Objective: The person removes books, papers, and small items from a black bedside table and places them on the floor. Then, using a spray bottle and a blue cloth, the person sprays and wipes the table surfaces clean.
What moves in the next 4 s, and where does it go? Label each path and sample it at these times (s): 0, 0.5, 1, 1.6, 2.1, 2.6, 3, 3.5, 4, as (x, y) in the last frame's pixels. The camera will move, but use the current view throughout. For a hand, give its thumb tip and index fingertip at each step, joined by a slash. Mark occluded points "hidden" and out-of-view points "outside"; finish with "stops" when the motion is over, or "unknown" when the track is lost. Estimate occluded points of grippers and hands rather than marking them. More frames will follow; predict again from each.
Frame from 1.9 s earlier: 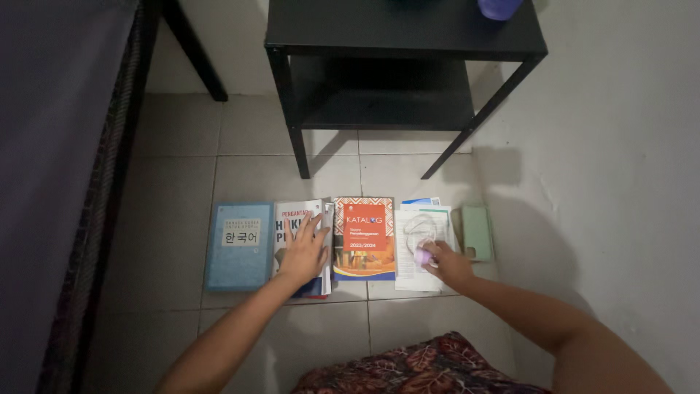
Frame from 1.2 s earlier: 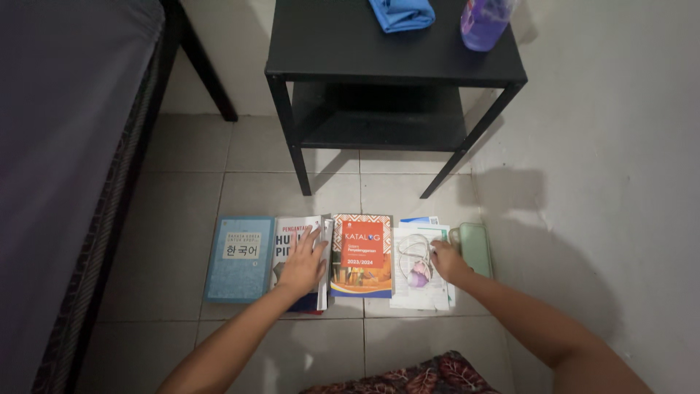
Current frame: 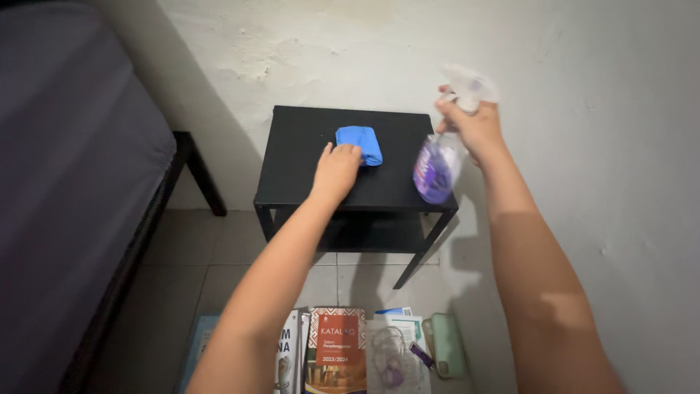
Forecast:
purple spray bottle: (443, 156) (471, 260) (348, 276) (397, 275) (363, 296) (401, 273) (361, 208) (398, 242) (361, 293)
folded blue cloth: (360, 144) (262, 220) (265, 262) (263, 271) (265, 273) (264, 269) (282, 254) (281, 262) (260, 301)
left hand: (364, 157)/(357, 152) (223, 223)/(242, 220) (235, 247)/(247, 254) (236, 255)/(249, 260) (238, 256)/(251, 262) (236, 255)/(250, 257) (252, 241)/(266, 245) (253, 246)/(266, 250) (254, 274)/(257, 282)
right hand: (442, 106)/(449, 84) (473, 227)/(464, 219) (332, 240)/(332, 237) (390, 235)/(392, 234) (339, 264)/(339, 255) (391, 234)/(391, 209) (344, 153)/(346, 157) (383, 202)/(386, 176) (341, 258)/(341, 246)

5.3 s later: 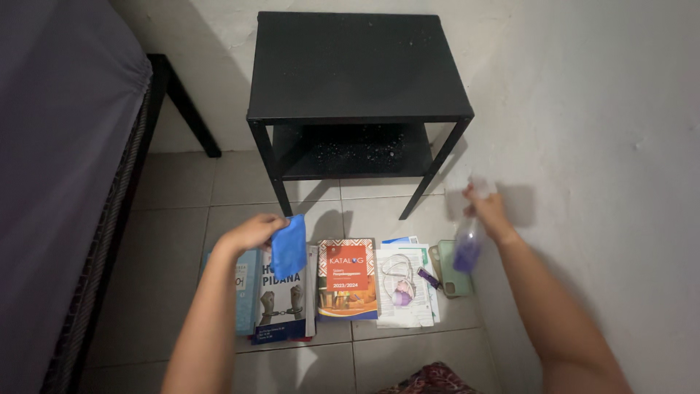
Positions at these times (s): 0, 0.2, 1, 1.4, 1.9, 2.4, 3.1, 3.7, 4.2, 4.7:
purple spray bottle: (471, 235) (456, 207) (416, 197) stops
folded blue cloth: (289, 247) (298, 242) (346, 178) (350, 161) (284, 137) (343, 147) (384, 132) (290, 136) (401, 144) (404, 146)
left hand: (287, 221)/(288, 227) (290, 219)/(291, 228) (310, 177)/(328, 176) (302, 185)/(285, 169) (270, 136)/(250, 111) (271, 137)/(249, 111) (266, 140)/(247, 116) (264, 137)/(249, 116) (263, 143)/(248, 123) (263, 148)/(246, 129)
right hand: (468, 191)/(467, 189) (461, 181)/(468, 174) (410, 191)/(398, 190) (356, 162)/(362, 150) (286, 131)/(277, 126) (362, 157)/(343, 162) (395, 126)/(395, 123) (301, 135)/(297, 126) (407, 129)/(407, 122) (412, 137)/(413, 132)

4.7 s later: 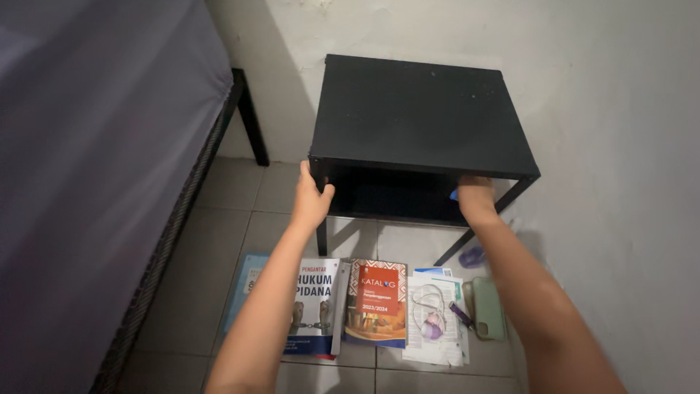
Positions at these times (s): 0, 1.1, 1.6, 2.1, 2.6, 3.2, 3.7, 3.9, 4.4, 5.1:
folded blue cloth: (455, 195) hidden hidden hidden (424, 224) (442, 222) (337, 139) (400, 149) (471, 85) (410, 117)
left hand: (329, 185)/(316, 166) (334, 177)/(329, 177) (331, 178)/(326, 179) (329, 175)/(326, 177) (324, 173)/(320, 175) (328, 185)/(296, 152) (338, 179)/(330, 169) (330, 171)/(322, 168) (314, 130)/(293, 116) (330, 104)/(317, 121)
right hand: (464, 187)/(465, 182) (452, 154)/(456, 151) (421, 136)/(424, 133) (450, 156)/(451, 152) (424, 237)/(423, 235) (455, 223)/(438, 201) (354, 150)/(324, 155) (432, 164)/(397, 159) (507, 102)/(470, 87) (425, 128)/(403, 122)

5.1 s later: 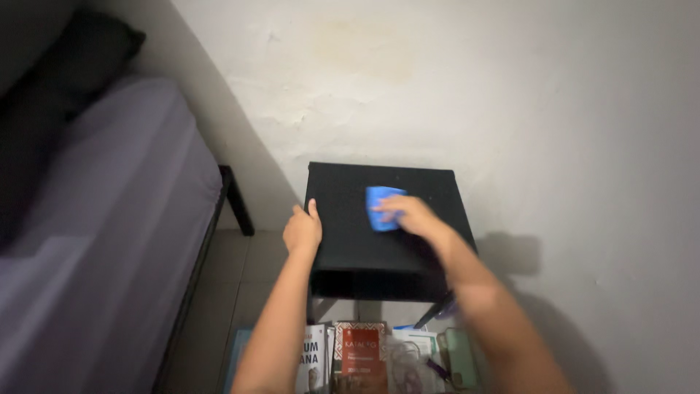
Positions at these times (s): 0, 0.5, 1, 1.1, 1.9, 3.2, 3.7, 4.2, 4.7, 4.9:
folded blue cloth: (383, 207) (328, 162) (458, 178) (437, 167) (492, 185) (414, 224) (444, 247) (317, 221) (429, 209) (448, 217)
left hand: (312, 200)/(301, 213) (312, 204)/(308, 217) (306, 205)/(303, 220) (304, 206)/(302, 221) (299, 206)/(298, 219) (312, 200)/(297, 220) (290, 200)/(291, 207) (275, 255)/(300, 257) stops
right hand: (396, 216)/(377, 212) (343, 174)/(328, 173) (469, 183)/(453, 181) (450, 167)/(437, 162) (493, 180)/(500, 172) (422, 234)/(423, 234) (447, 231)/(461, 218) (321, 233)/(322, 230) (435, 195)/(441, 192) (454, 203)/(454, 206)

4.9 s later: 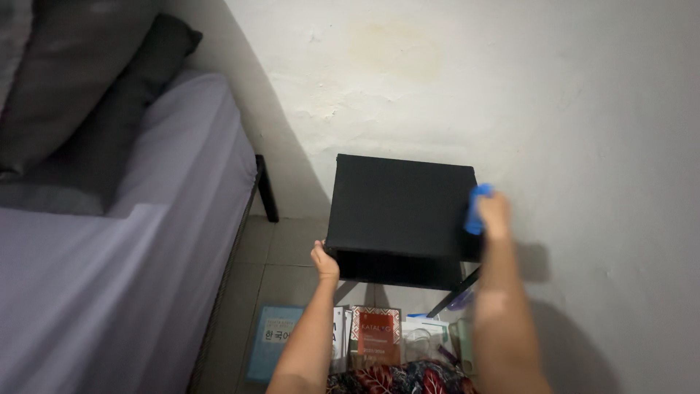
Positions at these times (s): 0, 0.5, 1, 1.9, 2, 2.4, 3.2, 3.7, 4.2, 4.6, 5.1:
folded blue cloth: (477, 208) (333, 187) (444, 162) (324, 204) (345, 220) (424, 261) hidden hidden (344, 193) (346, 202) (350, 214)
left hand: (315, 241)/(333, 242) (319, 240)/(335, 239) (316, 242)/(331, 240) (316, 242)/(327, 244) (321, 242)/(333, 244) (336, 245)/(326, 232) (344, 257)/(335, 231) (349, 245)/(339, 233) (350, 245)/(340, 227) stops
right hand: (483, 195)/(483, 198) (335, 178)/(336, 178) (446, 157)/(449, 159) (330, 196)/(316, 184) (350, 211)/(334, 199) (428, 256)/(425, 253) (356, 229)/(356, 228) (408, 198)/(410, 195) (391, 192)/(393, 189) (386, 187)/(388, 185) (370, 183)/(373, 181)

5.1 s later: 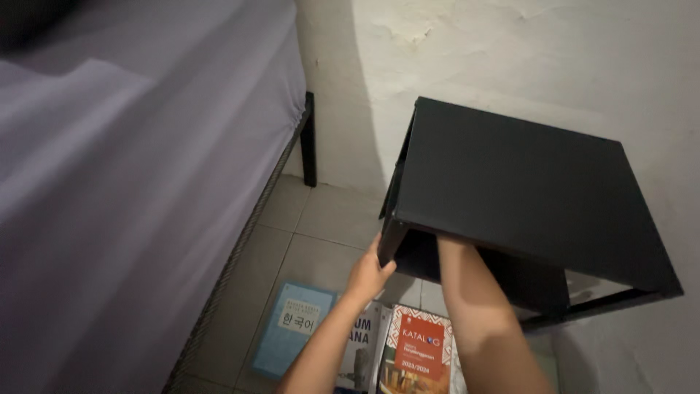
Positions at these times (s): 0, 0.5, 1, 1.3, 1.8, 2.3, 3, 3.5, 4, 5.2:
folded blue cloth: (392, 216) (395, 237) (408, 249) (414, 255) (408, 237) (497, 316) (630, 253) (620, 231) outside (444, 357)
black bedside table: (525, 188) (525, 188) (525, 188) (525, 188) (525, 188) (525, 188) (502, 199) (495, 187) (507, 187) (534, 212)
left hand: (392, 265)/(377, 234) (406, 283)/(367, 233) (386, 270)/(375, 244) (386, 267)/(374, 239) (385, 275)/(364, 230) (396, 271)/(374, 228) (386, 262)/(366, 226) (386, 254)/(368, 220) (390, 254)/(371, 218) (415, 315)/(455, 324)
right hand: (425, 179)/(429, 177) (406, 226)/(400, 226) (515, 287)/(521, 285) (418, 243)/(419, 241) (426, 216)/(414, 214) (499, 307)/(484, 292) (662, 251)/(633, 240) (651, 230)/(625, 221) outside (460, 343)/(466, 335)

